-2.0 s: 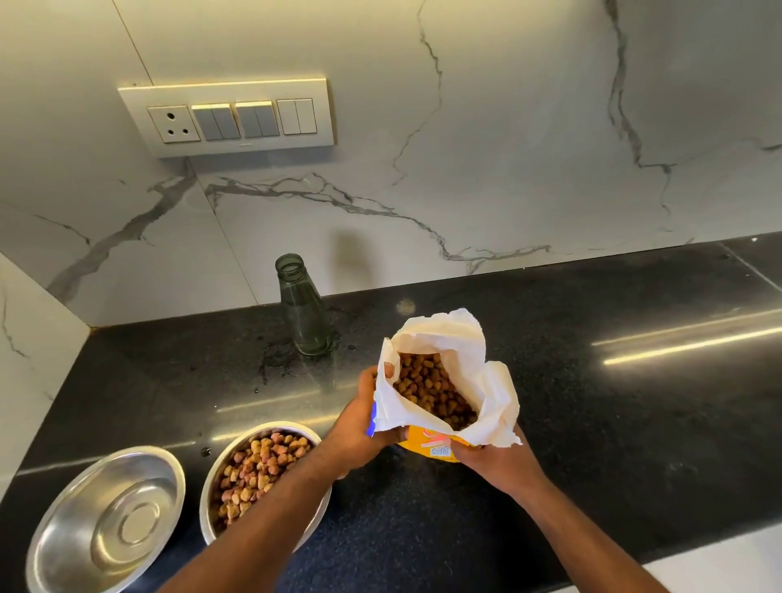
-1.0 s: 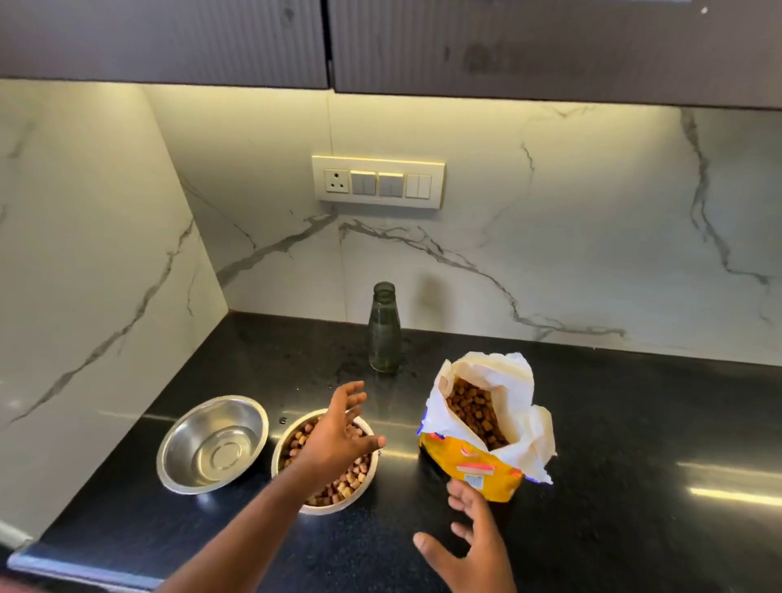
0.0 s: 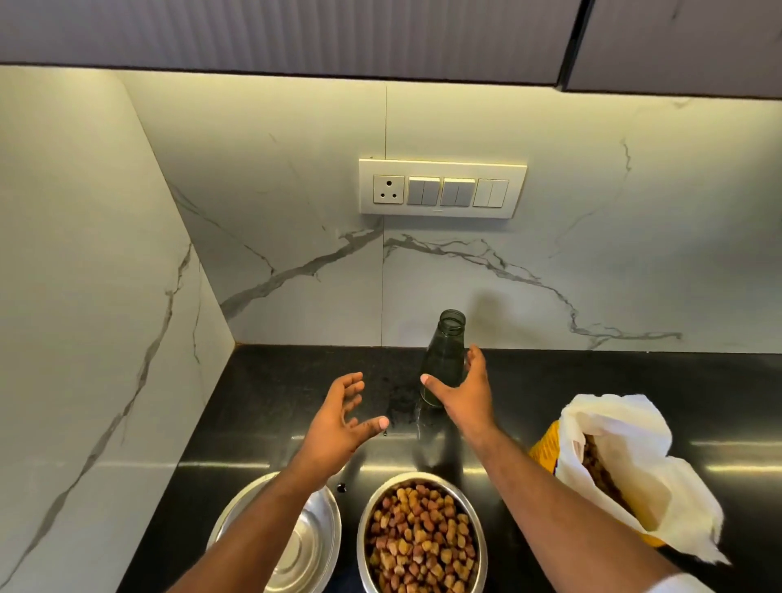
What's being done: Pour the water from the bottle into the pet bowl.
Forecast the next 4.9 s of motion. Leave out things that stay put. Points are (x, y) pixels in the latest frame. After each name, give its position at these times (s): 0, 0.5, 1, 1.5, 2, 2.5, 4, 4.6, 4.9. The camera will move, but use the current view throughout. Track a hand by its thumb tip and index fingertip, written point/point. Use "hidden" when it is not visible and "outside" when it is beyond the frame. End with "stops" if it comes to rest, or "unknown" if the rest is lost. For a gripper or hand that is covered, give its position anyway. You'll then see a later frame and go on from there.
green bottle: (442, 358) (443, 361) (425, 376) (357, 423) (347, 446) (362, 430) (375, 420) (377, 408) (379, 401)
steel water bowl: (279, 540) (279, 540) (279, 540) (279, 540) (276, 551) (302, 497) stops
left hand: (387, 422)/(363, 375) (389, 403)/(365, 364) (359, 425)/(330, 381) (257, 554)/(211, 504) outside/(223, 566) (289, 572)/(251, 508) (290, 567)/(237, 503) stops
right hand: (421, 378)/(469, 345) (420, 376)/(455, 345) (402, 400)/(433, 361) (346, 482)/(347, 407) (353, 503)/(333, 428) (379, 474)/(347, 412) (396, 450)/(353, 396) (397, 440)/(354, 386) (401, 432)/(357, 380)

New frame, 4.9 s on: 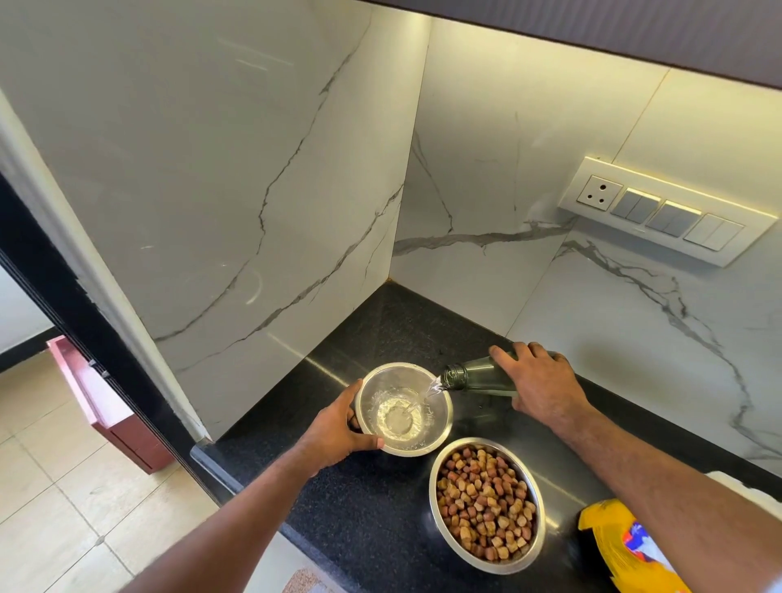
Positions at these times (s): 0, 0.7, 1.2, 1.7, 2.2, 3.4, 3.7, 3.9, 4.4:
green bottle: (495, 374) (512, 367) (518, 362) (522, 359) (520, 358) (519, 349) (524, 345) (525, 342) (525, 335)
right hand: (508, 404)/(490, 343) (528, 401)/(507, 337) (534, 398)/(513, 331) (540, 397)/(517, 329) (540, 397)/(515, 329) (541, 389)/(509, 321) (545, 384)/(512, 318) (548, 382)/(514, 316) (547, 373)/(515, 306)

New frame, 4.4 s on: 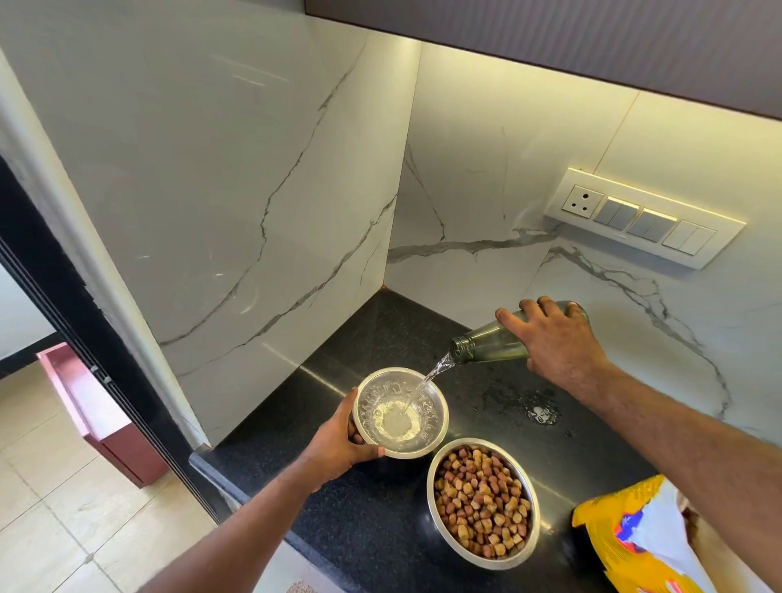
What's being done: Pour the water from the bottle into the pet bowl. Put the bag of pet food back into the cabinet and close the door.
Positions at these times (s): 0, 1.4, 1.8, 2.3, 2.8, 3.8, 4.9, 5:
green bottle: (516, 336) (539, 400) (535, 395) (541, 386) stops
left hand: (385, 451)/(356, 387) (477, 365)/(476, 350) (491, 364)/(489, 349) (490, 336)/(486, 313) (506, 181)/(488, 143) (595, 122)/outside outside outside
right hand: (538, 372)/(506, 309) (509, 406)/(550, 383) (506, 404)/(550, 383) (533, 354)/(594, 333) (609, 143)/(686, 117) unknown

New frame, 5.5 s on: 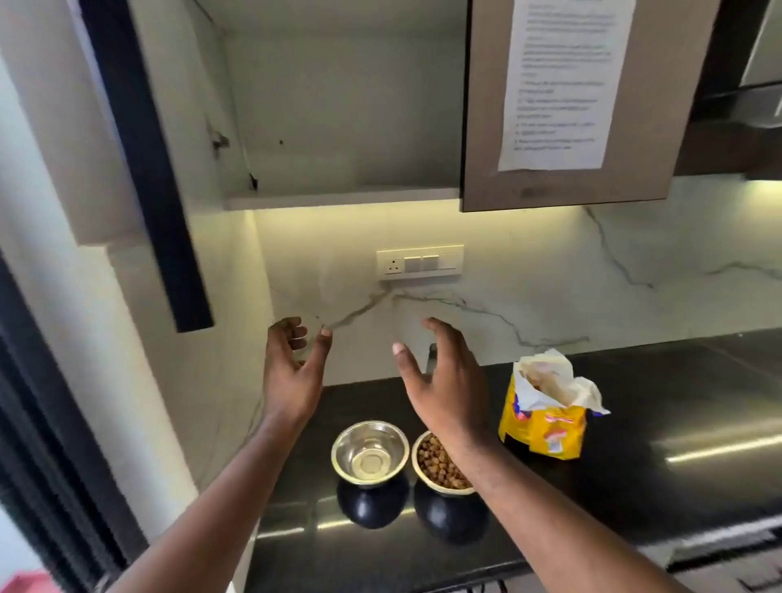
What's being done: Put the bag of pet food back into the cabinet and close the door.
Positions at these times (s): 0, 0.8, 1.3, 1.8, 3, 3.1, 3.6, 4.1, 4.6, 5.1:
yellow pet food bag: (550, 407) (550, 407) (548, 402) hidden hidden (457, 209) (429, 84) (395, 125) (396, 128) (408, 119)
left hand: (325, 329)/(300, 319) (517, 396)/(496, 371) (530, 428)/(517, 398) unknown
right hand: (401, 344)/(425, 319) (555, 382)/(574, 367) (555, 433)/(567, 412) unknown

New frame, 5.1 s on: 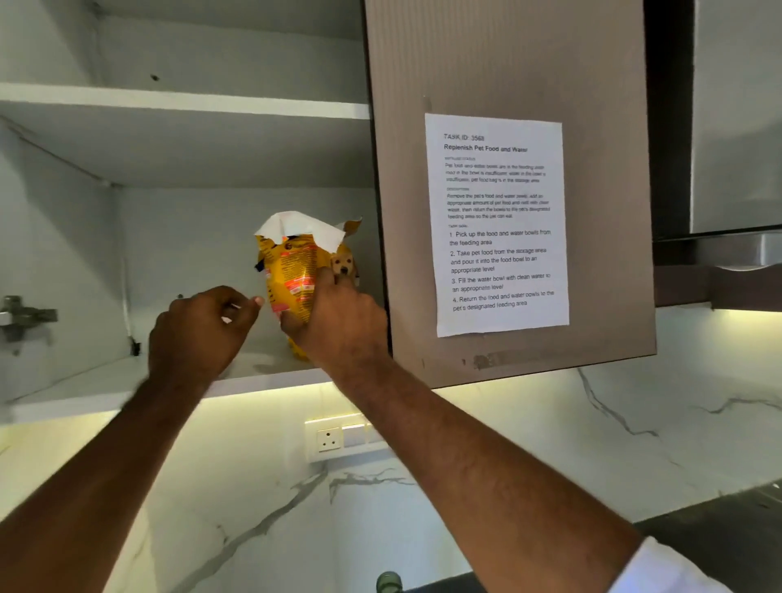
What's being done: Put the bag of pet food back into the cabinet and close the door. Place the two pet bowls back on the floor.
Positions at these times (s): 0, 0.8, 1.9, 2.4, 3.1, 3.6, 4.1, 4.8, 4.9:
yellow pet food bag: (305, 284) (325, 261) hidden hidden hidden hidden hidden hidden hidden
brown cabinet door labeled WS 19: outside outside outside (152, 111) (188, 197) (187, 329) (187, 329) hidden hidden
left hand: (259, 294)/(243, 307) outside outside (82, 421)/(97, 372) (189, 393)/(185, 361) (184, 591)/(181, 553) outside outside outside
right hand: (279, 306)/(324, 274) (30, 294)/(193, 199) unknown

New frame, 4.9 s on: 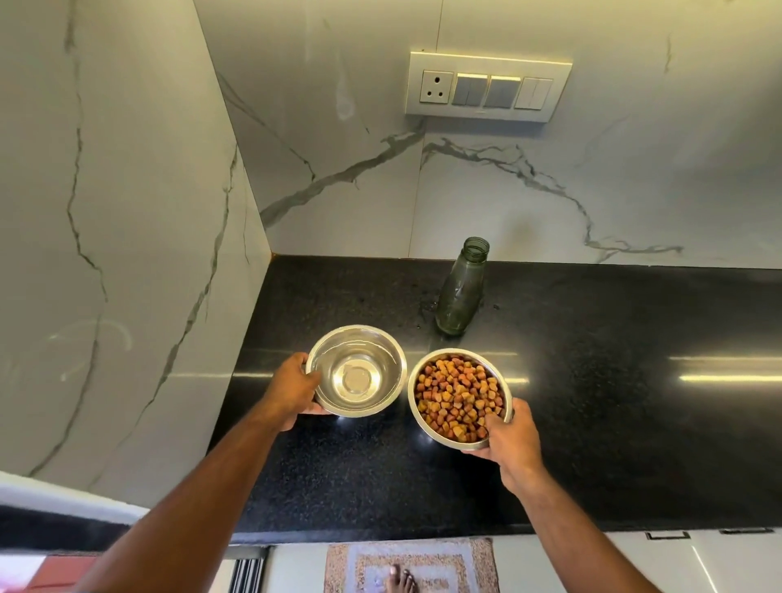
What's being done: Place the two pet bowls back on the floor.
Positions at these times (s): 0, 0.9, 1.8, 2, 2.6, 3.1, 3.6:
steel water bowl: (356, 370) (261, 527) outside outside outside outside outside
steel bowl of kibble: (459, 399) (402, 485) outside outside outside outside outside
left hand: (323, 374)/(321, 362) (213, 556)/(219, 534) outside outside outside outside outside
right hand: (486, 420)/(495, 399) (442, 480)/(440, 459) outside outside outside outside outside

